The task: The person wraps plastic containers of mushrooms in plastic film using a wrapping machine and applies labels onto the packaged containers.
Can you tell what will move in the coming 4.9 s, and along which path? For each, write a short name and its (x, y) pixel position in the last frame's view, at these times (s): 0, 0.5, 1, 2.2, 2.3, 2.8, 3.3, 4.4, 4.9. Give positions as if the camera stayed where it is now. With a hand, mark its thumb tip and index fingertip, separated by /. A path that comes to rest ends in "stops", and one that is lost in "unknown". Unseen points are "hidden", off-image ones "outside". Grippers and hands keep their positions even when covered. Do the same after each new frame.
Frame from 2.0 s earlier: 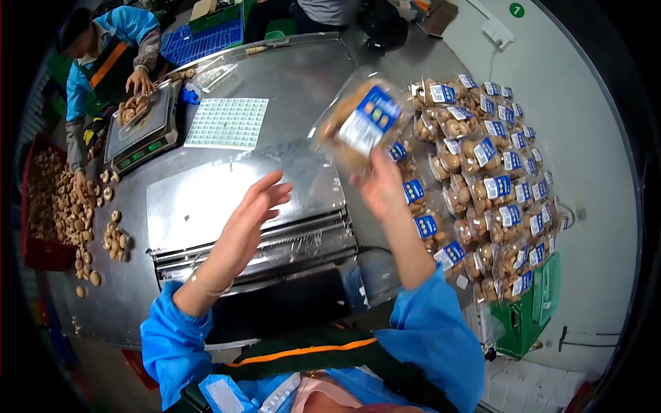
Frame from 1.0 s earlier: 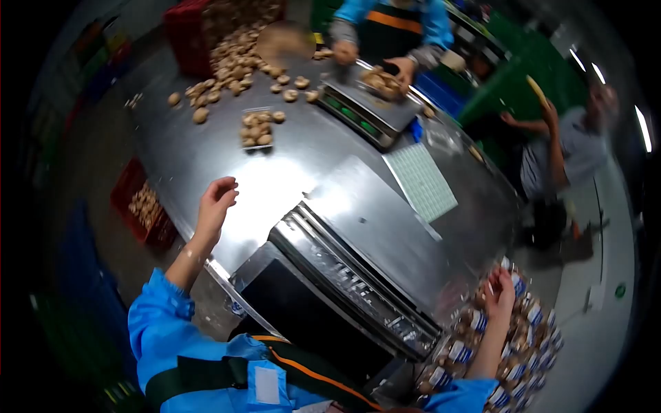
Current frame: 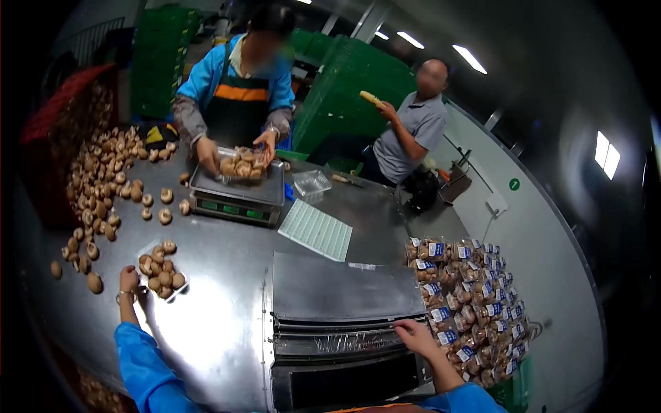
clear tray of mushrooms: (161, 273) (168, 285) (206, 281) (368, 295) (368, 295) (368, 295) (390, 324) (367, 412) outside
clear plastic film: hidden hidden hidden (386, 346) (392, 352) (368, 297) (392, 327) hidden hidden
left hand: (135, 273)/(134, 266) (140, 287)/(137, 289) (172, 304)/(171, 303) (342, 347)/(335, 355) (337, 363)/(337, 371) (357, 262)/(354, 268) (387, 303)/(379, 304) (347, 412)/(353, 410) outside/(323, 406)
right hand: (398, 329)/(397, 323) (395, 336)/(393, 331) (384, 318)/(376, 307) (428, 333)/(431, 336) (443, 340)/(445, 344) (381, 265)/(378, 273) (419, 299)/(402, 305) outside/(379, 410) (376, 398)/(354, 393)

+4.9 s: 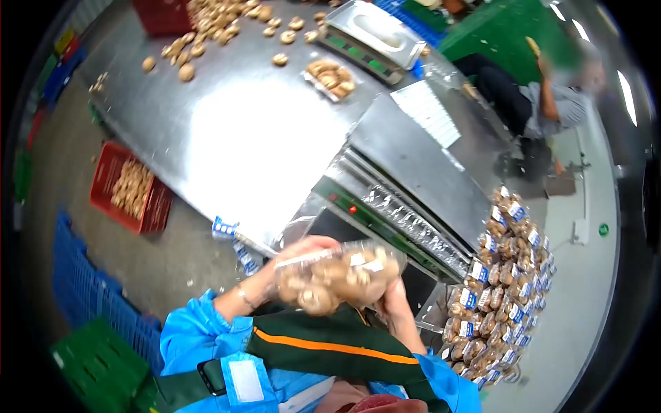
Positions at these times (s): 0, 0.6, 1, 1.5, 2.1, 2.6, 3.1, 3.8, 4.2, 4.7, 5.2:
clear tray of mushrooms: (339, 275) (455, 170) (467, 170) (467, 170) (467, 170) (477, 174) (503, 226) (506, 217) stops
strip of blue labels: (224, 228) (222, 236) (348, 272) (282, 187) (309, 210) (435, 268) (456, 249) (446, 238) (439, 237) (448, 247) (327, 218)
blue and white label: hidden hidden (380, 262) (480, 152) (481, 161) (477, 169) (507, 225) (510, 216) stops
left hand: (318, 250)/(329, 244) (213, 233)/(223, 239) (356, 269)/(359, 250) (273, 204)/(276, 192) (293, 207)/(293, 172) (439, 254)/(432, 248) (456, 234)/(450, 237) (446, 222)/(437, 223) (434, 216)/(428, 214) (453, 232)/(446, 226) (328, 229)/(322, 216)
right hand: (384, 275)/(368, 256) (490, 184)/(494, 193) (382, 269)/(376, 250) (490, 150)/(488, 150) (464, 202)/(472, 187) (498, 195)/(494, 194) (507, 241)/(504, 240) (515, 196)/(521, 196) (515, 200)/(520, 196) (520, 203)/(527, 198) (440, 83)/(440, 76)

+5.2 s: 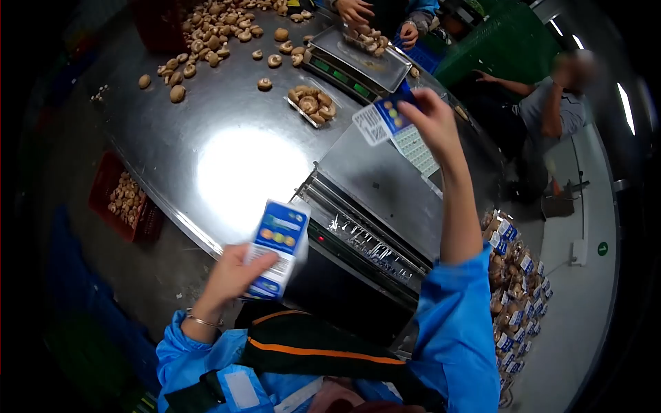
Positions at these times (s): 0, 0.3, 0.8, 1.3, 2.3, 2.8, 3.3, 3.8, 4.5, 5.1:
strip of blue labels: (277, 248) (214, 231) (305, 227) (277, 225) (305, 244) (264, 193) (323, 268) (328, 266) (294, 250) (341, 267)
blue and white label: (384, 115) (363, 121) (360, 126) stops
blue and white label: hidden hidden (362, 137) (375, 133) (380, 143) stops
blue and white label: hidden hidden hidden hidden hidden (270, 173) (341, 198) (410, 223) (450, 195) (444, 194)
blue and white label: hidden hidden hidden hidden hidden hidden hidden hidden (315, 255) (484, 207)
left hand: (275, 259)/(274, 245) (193, 237)/(199, 195) (285, 228)/(285, 228) (258, 204)/(273, 175) (302, 221)/(316, 208) (269, 188)/(259, 124) (334, 259)/(344, 246) (349, 260)/(346, 264) (298, 264)/(312, 217) (362, 280)/(352, 281)
right hand: (401, 106)/(403, 99) (361, 120)/(378, 97) (388, 124)/(390, 112) (376, 142)/(392, 113) (373, 196)/(381, 148) (431, 165)/(435, 154) (375, 263)/(371, 226) (430, 230)/(422, 208) (446, 196)/(458, 178) (507, 203)/(509, 193)

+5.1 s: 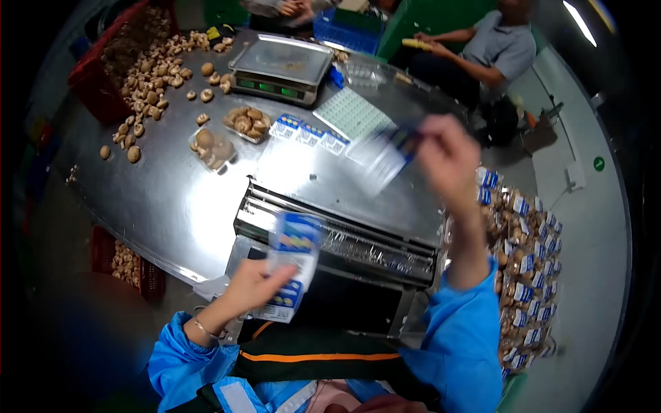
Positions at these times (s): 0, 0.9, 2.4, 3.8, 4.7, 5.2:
strip of blue labels: (291, 264) (314, 287) (202, 298) (199, 289) stops
blue and white label: (385, 158) (410, 174) stops
left hand: (291, 271)/(289, 275) (297, 273)/(301, 262) (194, 285)/(196, 295) (159, 311)/(163, 314) (169, 324)/(168, 323) (171, 338)/(169, 338)
right hand: (418, 144)/(415, 131) (329, 289)/(323, 261) (273, 331)/(264, 325) (479, 237)/(487, 232) (476, 208)/(478, 205) (467, 163)/(470, 159)

